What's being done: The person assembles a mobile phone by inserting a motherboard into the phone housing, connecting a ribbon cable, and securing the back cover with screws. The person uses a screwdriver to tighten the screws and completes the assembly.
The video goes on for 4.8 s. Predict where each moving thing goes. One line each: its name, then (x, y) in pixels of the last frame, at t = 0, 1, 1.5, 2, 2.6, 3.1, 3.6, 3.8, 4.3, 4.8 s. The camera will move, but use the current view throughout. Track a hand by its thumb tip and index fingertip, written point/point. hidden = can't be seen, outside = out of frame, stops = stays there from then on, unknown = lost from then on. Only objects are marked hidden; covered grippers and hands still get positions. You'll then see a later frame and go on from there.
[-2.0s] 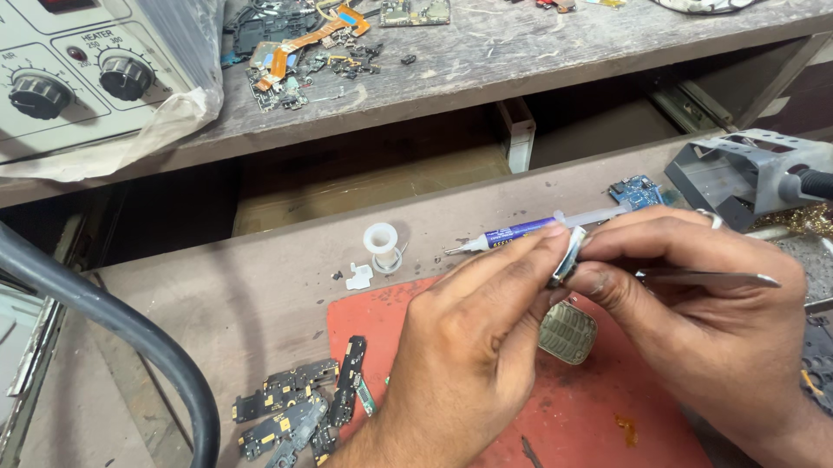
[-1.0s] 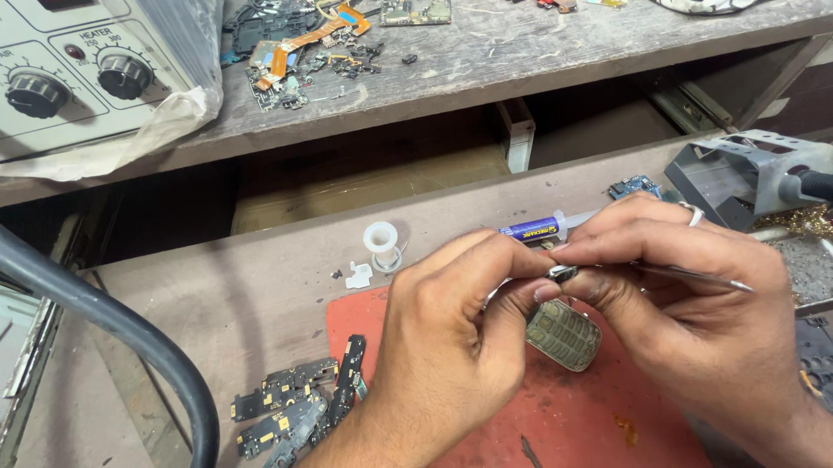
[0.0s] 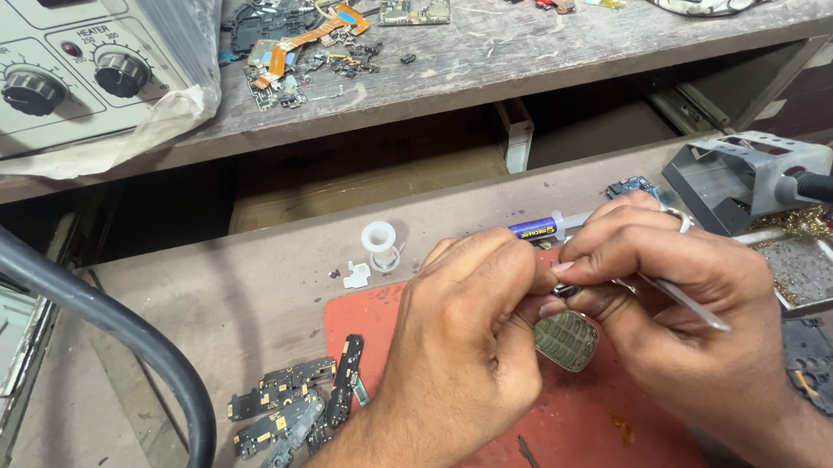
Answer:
blue phone motherboard with screen: (565, 290) (574, 265) (581, 273) (578, 266) (547, 241) (521, 240) (542, 255) (560, 251) (603, 260) (601, 245)
beige phone front housing with keypad: (557, 335) (557, 335) (557, 335) (557, 335) (557, 335) (557, 335) (557, 335) (557, 335) (556, 317) (540, 283)
metal tweezers: (677, 296) (741, 294) (748, 306) (731, 305) (687, 242) (642, 227) (590, 207) stops
left hand: (523, 303)/(526, 292) (534, 278)/(536, 264) (508, 299)/(540, 275) (521, 291)/(547, 255) (517, 252)/(515, 236) (491, 233)/(488, 163) (515, 258)/(509, 208) (525, 265)/(503, 193) (483, 314)/(534, 263) (507, 299)/(508, 220)
right hand: (578, 296)/(571, 287) (593, 271)/(604, 249) (595, 267)/(600, 253) (582, 277)/(589, 253) (600, 269)/(609, 185) (635, 238)/(648, 204) (563, 320)/(563, 242) (576, 297)/(578, 233) (638, 286)/(606, 242) (626, 273)/(598, 224)

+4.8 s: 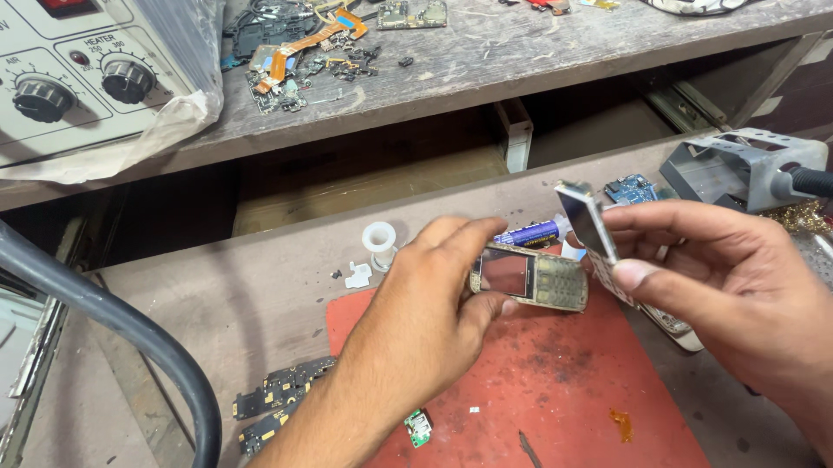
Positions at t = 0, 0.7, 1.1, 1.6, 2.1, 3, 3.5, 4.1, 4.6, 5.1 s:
blue phone motherboard with screen: (596, 243) (547, 260) (545, 261) (544, 257) (540, 257) (554, 281) (559, 275) (560, 286) (560, 273) (553, 256)
beige phone front housing with keypad: (530, 278) (538, 287) (537, 286) (539, 279) (537, 261) (551, 285) (555, 280) (556, 291) (557, 278) (553, 259)
left hand: (502, 297)/(503, 218) (511, 302)/(502, 226) (503, 295)/(502, 225) (500, 290)/(496, 219) (501, 268)/(500, 232) (520, 291)/(524, 267) (526, 282)/(529, 252) (518, 262)/(519, 300) (536, 286)/(537, 279) (532, 296)/(518, 293)
right hand: (621, 271)/(593, 223) (583, 293)/(553, 260) (584, 296)/(549, 260) (577, 322)/(552, 261) (600, 290)/(593, 200) (581, 277)/(552, 254) (581, 264)/(561, 246) (583, 268)/(559, 254) (584, 265)/(566, 204) (590, 256)/(592, 203)

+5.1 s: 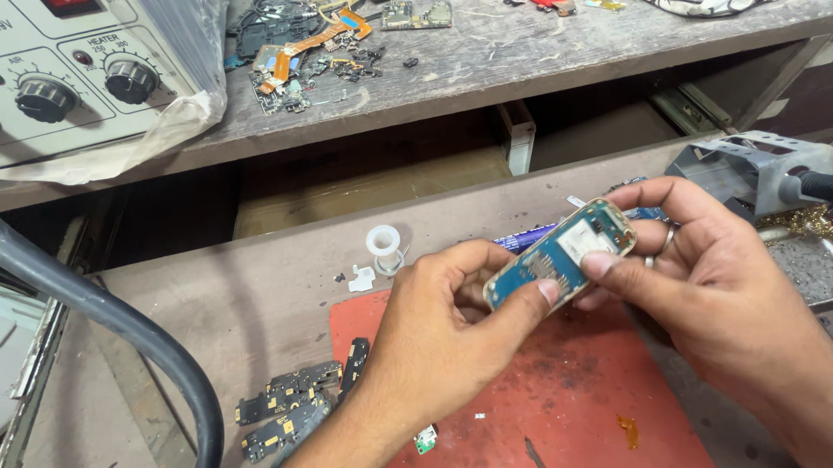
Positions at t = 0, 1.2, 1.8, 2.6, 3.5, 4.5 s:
blue phone motherboard with screen: (560, 259) (566, 271) (567, 268) (560, 277) (521, 234) (527, 245)
beige phone front housing with keypad: (562, 263) (568, 275) (570, 272) (563, 281) (521, 238) (527, 249)
metal tweezers: (577, 202) (577, 202) (577, 202) (577, 202) (637, 235) (631, 243)
left hand: (539, 298)/(524, 295) (553, 295)/(555, 262) (549, 289)/(553, 256) (548, 294)/(551, 259) (495, 254)/(486, 202) (503, 252)/(503, 219)
right hand: (598, 259)/(599, 205) (629, 232)/(628, 210) (627, 248)/(637, 199) (619, 233)/(604, 214) (658, 238)/(660, 225) (676, 291)/(693, 286)

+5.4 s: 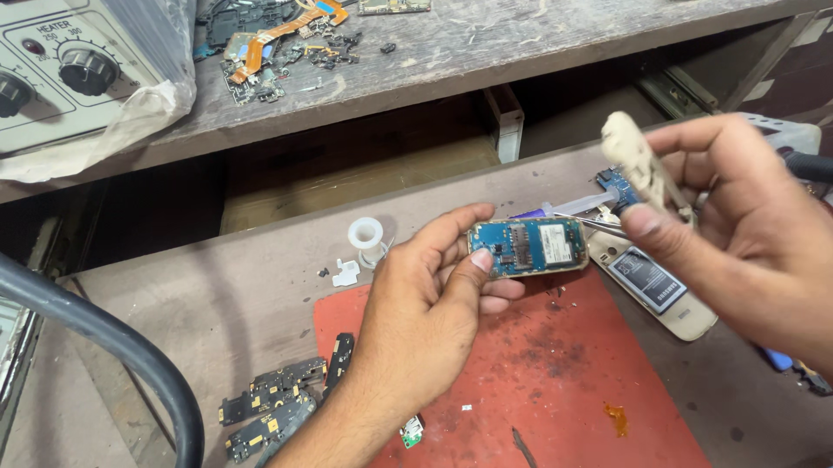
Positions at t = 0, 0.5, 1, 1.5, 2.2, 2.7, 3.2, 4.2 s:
blue phone motherboard with screen: (527, 247) (560, 249) (559, 252) (548, 244) hidden hidden hidden hidden
beige phone front housing with keypad: (527, 252) (546, 278) (545, 278) (541, 219) (534, 246) (556, 258) (547, 265) (528, 240)
beige phone rear housing frame: (646, 172) (550, 251) (546, 253) (540, 241) (531, 258) (553, 265) (545, 273) (525, 249)
left hand: (481, 256)/(492, 213) (476, 247)/(514, 220) (499, 252)/(513, 217) (486, 248)/(502, 223) (489, 257)/(496, 241) (538, 265)/(547, 246) (505, 280)/(519, 271) (499, 258)/(510, 229)
right hand: (633, 215)/(635, 149) (554, 295)/(536, 223) (553, 302)/(539, 222) (601, 236)/(579, 211) (595, 252)/(577, 231) (586, 262)/(569, 240) (583, 267)/(563, 255) (553, 260)/(540, 222)

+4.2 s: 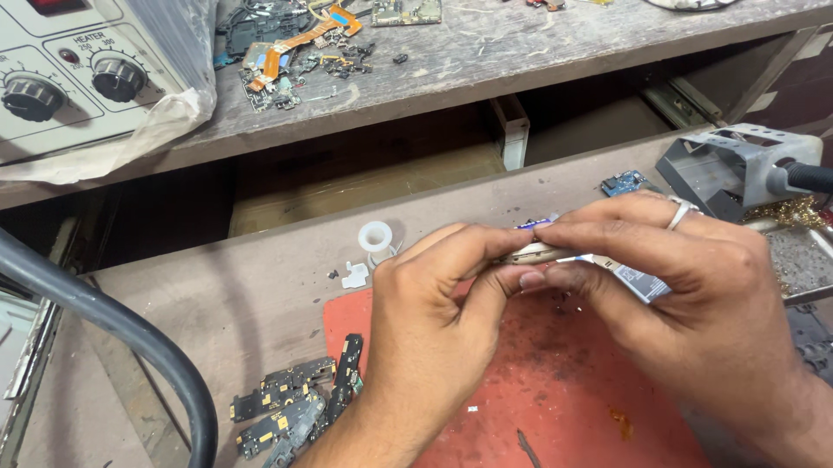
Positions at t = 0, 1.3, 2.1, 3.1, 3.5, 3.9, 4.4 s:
beige phone front housing with keypad: (540, 248) (554, 243) (555, 256) (560, 247) (550, 257) (564, 235) (561, 231)
beige phone rear housing frame: (540, 256) (554, 252) (555, 264) (560, 253) (550, 263) (564, 246) (561, 240)
left hand: (512, 265)/(523, 237) (539, 269)/(540, 236) (521, 269)/(528, 256) (542, 264)/(542, 237) (533, 267)/(536, 261) (529, 270)/(526, 229) (524, 251)/(520, 227)
right hand: (564, 268)/(553, 231) (574, 255)/(563, 223) (562, 267)/(559, 239) (577, 264)/(564, 231) (570, 263)/(559, 243) (597, 241)/(588, 216) (602, 243)/(587, 211)

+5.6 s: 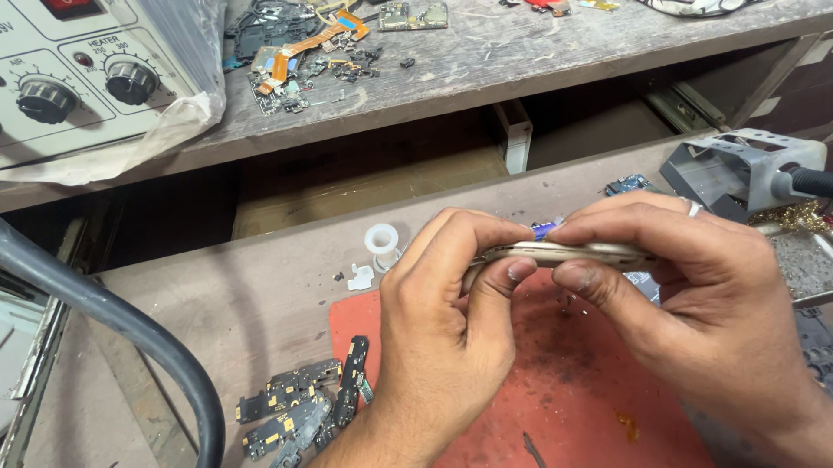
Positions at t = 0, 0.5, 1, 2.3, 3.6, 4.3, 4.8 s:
beige phone front housing with keypad: (560, 248) (555, 253) (560, 261) (583, 245) (568, 267) (576, 259) (569, 266)
beige phone rear housing frame: (560, 257) (555, 259) (560, 267) (583, 257) (568, 275) (576, 270) (569, 273)
left hand: (519, 251)/(520, 238) (536, 254)/(534, 242) (517, 269)/(531, 263) (549, 252)/(550, 221) (517, 291)/(543, 269) (528, 281)/(550, 257) (545, 280)/(548, 269)
right hand: (567, 273)/(554, 236) (572, 276)/(561, 242) (569, 272)/(570, 247) (599, 260)/(597, 221) (580, 281)/(573, 255) (596, 272)/(595, 249) (587, 287)/(578, 254)

